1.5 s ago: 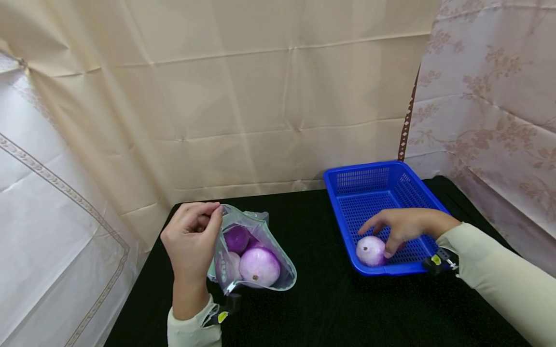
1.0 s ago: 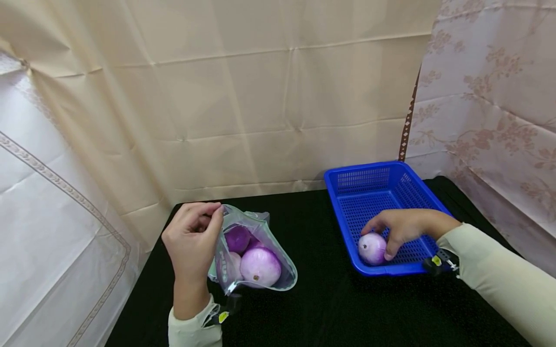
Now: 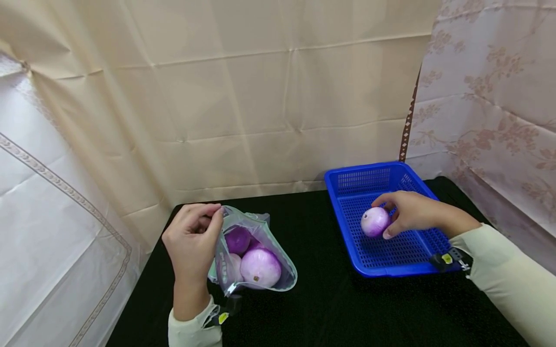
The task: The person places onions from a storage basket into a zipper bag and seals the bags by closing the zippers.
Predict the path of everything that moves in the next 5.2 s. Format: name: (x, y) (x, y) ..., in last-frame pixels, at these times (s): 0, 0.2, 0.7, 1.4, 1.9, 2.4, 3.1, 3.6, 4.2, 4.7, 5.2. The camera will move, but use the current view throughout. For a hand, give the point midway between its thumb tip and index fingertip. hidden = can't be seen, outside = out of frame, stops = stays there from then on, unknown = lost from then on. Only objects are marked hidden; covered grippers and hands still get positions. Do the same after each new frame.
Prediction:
purple onion: (375, 222) (375, 218) (372, 208) (376, 201) (373, 200) (352, 208) (313, 228) (293, 240) (261, 243) (246, 237) (241, 244)
right hand: (377, 222) (376, 217) (373, 206) (378, 198) (376, 198) (360, 208) (322, 230) (303, 242) (271, 244) (254, 242) (251, 241)

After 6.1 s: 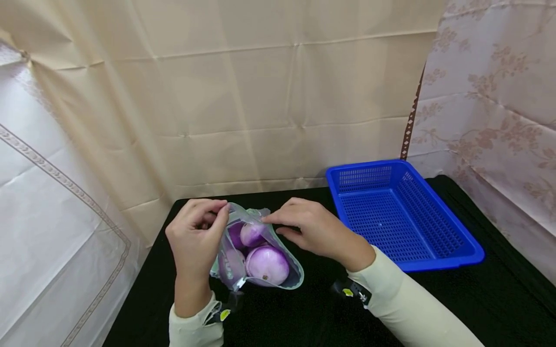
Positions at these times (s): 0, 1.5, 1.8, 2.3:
purple onion: (253, 233) (264, 228) (270, 227) (284, 218)
clear zipper bag of onions: (256, 249) (261, 248) (265, 243) (274, 231)
left hand: (227, 205) (252, 296) (247, 284) (232, 258)
right hand: (271, 227) (288, 213) (296, 210) (315, 202)

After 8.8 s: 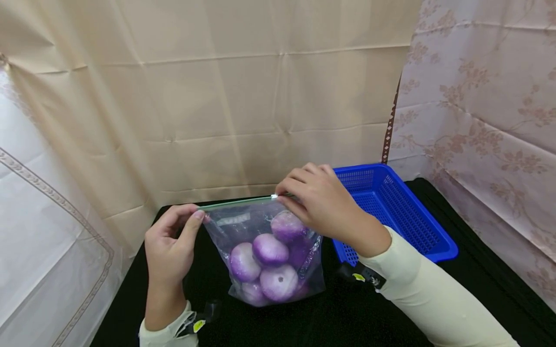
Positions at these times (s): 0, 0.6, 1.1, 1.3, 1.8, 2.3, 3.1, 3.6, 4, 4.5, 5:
purple onion: (288, 227) (291, 227) (292, 228) (294, 228) (297, 231) (297, 233) (301, 234) (301, 236) (300, 240) (292, 230) (287, 225)
left hand: (201, 212) (200, 212) (200, 212) (200, 212) (199, 213) (200, 213) (201, 213) (202, 214) (198, 213) (204, 218) (233, 237)
right hand: (278, 198) (288, 197) (301, 197) (309, 195) (323, 193) (339, 197) (345, 197) (342, 202) (339, 203) (322, 200) (311, 180)

